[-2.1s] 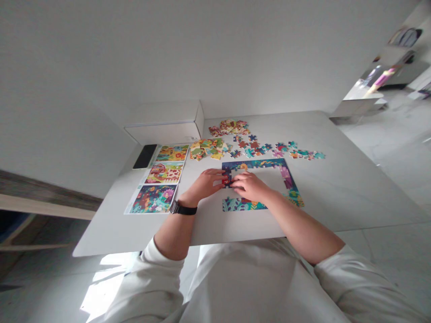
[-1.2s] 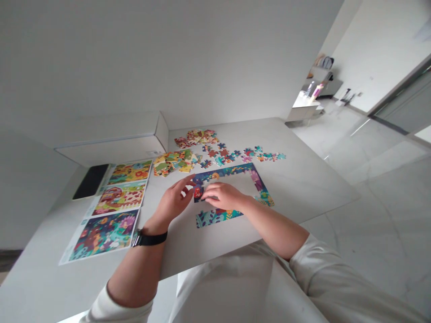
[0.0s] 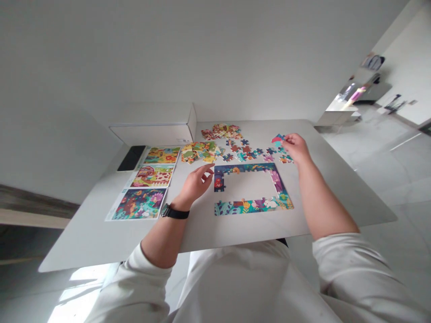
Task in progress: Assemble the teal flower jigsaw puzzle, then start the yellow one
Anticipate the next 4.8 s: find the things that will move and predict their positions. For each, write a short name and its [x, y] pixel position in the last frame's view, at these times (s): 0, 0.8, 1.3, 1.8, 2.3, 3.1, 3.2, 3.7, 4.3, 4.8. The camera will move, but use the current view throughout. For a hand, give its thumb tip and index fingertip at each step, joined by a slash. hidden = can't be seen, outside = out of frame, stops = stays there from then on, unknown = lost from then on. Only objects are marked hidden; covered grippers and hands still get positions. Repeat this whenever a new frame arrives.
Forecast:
red and teal edge piece: [279, 140] [227, 180] [225, 183] [217, 196] stops
left hand: [210, 176]/[214, 166] [225, 182]/[222, 178] [224, 184]/[221, 179] [217, 196]/[213, 193] [217, 196]/[214, 194] [216, 195]/[213, 192] [216, 192]/[214, 189] [218, 195]/[222, 188] stops
right hand: [277, 139]/[284, 141] [228, 180]/[232, 177] [227, 181]/[230, 178] [223, 194]/[224, 189] [224, 197]/[223, 192] [226, 195]/[221, 187] [227, 193]/[222, 187] [226, 197]/[221, 194] stops

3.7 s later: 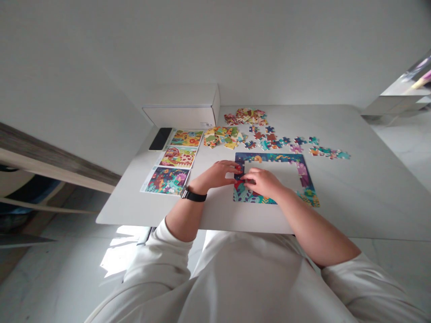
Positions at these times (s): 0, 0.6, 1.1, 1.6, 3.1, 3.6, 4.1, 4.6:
left hand: [237, 182]/[242, 175] [237, 183]/[242, 176] [237, 183]/[243, 177] [237, 184]/[243, 176] [238, 190]/[240, 162] [235, 188]/[238, 162] [235, 187]/[238, 163] [234, 161]/[234, 158]
right hand: [245, 184]/[240, 181] [245, 185]/[240, 181] [245, 185]/[240, 182] [246, 186]/[240, 182] [300, 190]/[289, 166] [296, 189]/[287, 166] [297, 187]/[286, 166] [306, 149]/[302, 146]

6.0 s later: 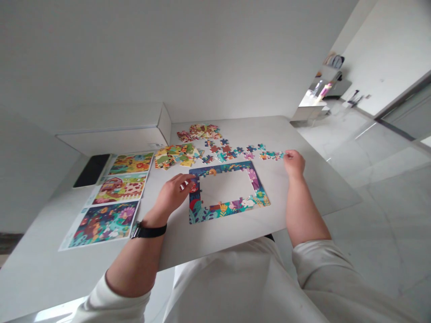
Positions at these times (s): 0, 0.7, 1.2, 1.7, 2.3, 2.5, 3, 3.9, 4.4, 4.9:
purple flower puzzle piece: [249, 155] [249, 155] [250, 155] [249, 153] [246, 151] [240, 159] [239, 164] [243, 170] [246, 171] [248, 174]
left hand: [193, 183]/[195, 180] [194, 184]/[198, 180] [191, 182]/[194, 180] [190, 182]/[194, 180] [220, 159]/[220, 155] [235, 159]/[231, 162] [235, 164]/[230, 170] [236, 175]/[238, 170] [238, 176]/[240, 172] [241, 177]/[243, 175]
right hand: [285, 155]/[283, 154] [254, 157]/[251, 153] [249, 160]/[248, 155] [251, 160]/[249, 153] [243, 153]/[246, 152] [239, 160]/[241, 158] [244, 155]/[246, 159] [241, 166]/[244, 167] [251, 159]/[251, 166] [251, 164]/[251, 167]

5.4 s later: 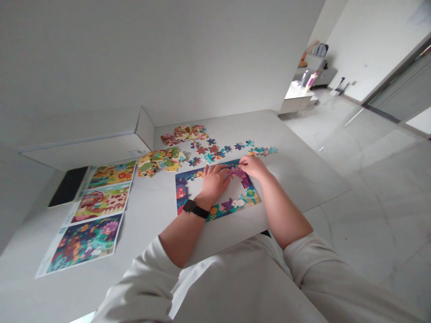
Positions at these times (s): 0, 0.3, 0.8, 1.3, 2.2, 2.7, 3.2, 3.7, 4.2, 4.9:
teal and pink puzzle piece: [265, 151] [265, 151] [265, 151] [265, 151] [265, 151] [267, 156] [266, 156] [266, 159] [262, 156] [221, 168]
left hand: [228, 176]/[231, 172] [227, 176]/[230, 174] [223, 169]/[227, 164] [189, 202]/[187, 178] [185, 196]/[186, 180] [187, 194]/[188, 180] [187, 193]/[189, 178] [187, 194]/[188, 179] [187, 193]/[188, 178] [219, 170]/[215, 165]
right hand: [239, 166]/[238, 165] [237, 171]/[233, 170] [237, 173]/[232, 172] [243, 182]/[234, 169] [258, 156]/[254, 152] [267, 160]/[269, 161] [264, 161]/[267, 160] [263, 163]/[265, 164] [264, 160]/[265, 157] [226, 170]/[229, 166]

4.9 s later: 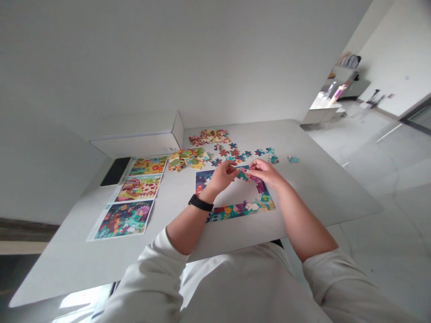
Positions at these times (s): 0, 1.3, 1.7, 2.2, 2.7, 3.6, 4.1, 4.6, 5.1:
teal and pink puzzle piece: [243, 170] [245, 175] [247, 181] [252, 185] stops
left hand: [241, 172]/[236, 167] [241, 181]/[243, 171] [243, 183]/[246, 176] [248, 189]/[252, 184] [249, 190]/[252, 185] [245, 187]/[247, 184] [224, 162]/[224, 156] [208, 210]/[208, 183] [206, 207]/[207, 181]
right hand: [247, 173]/[250, 169] [247, 171]/[249, 167] [258, 165]/[257, 160] [257, 175]/[256, 173] [258, 181]/[256, 177] [257, 183]/[255, 179] [258, 174]/[256, 173] [260, 188]/[252, 175] [257, 188]/[250, 175]

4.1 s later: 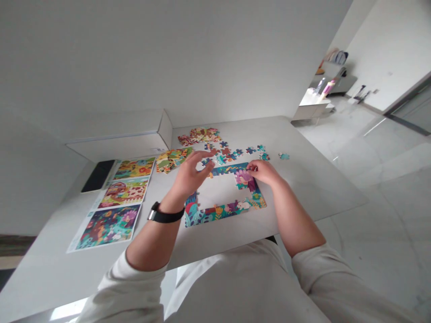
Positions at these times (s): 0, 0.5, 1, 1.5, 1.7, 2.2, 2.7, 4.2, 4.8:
left hand: [213, 163]/[213, 156] [200, 211]/[199, 184] [197, 209]/[198, 182] [191, 183]/[193, 179] stops
right hand: [249, 172]/[247, 171] [252, 186]/[244, 174] [249, 187]/[242, 174] [245, 173]/[241, 170] [241, 175]/[236, 172] [263, 163]/[264, 158] [256, 164]/[254, 159] [270, 163]/[266, 159] [265, 163]/[265, 159]

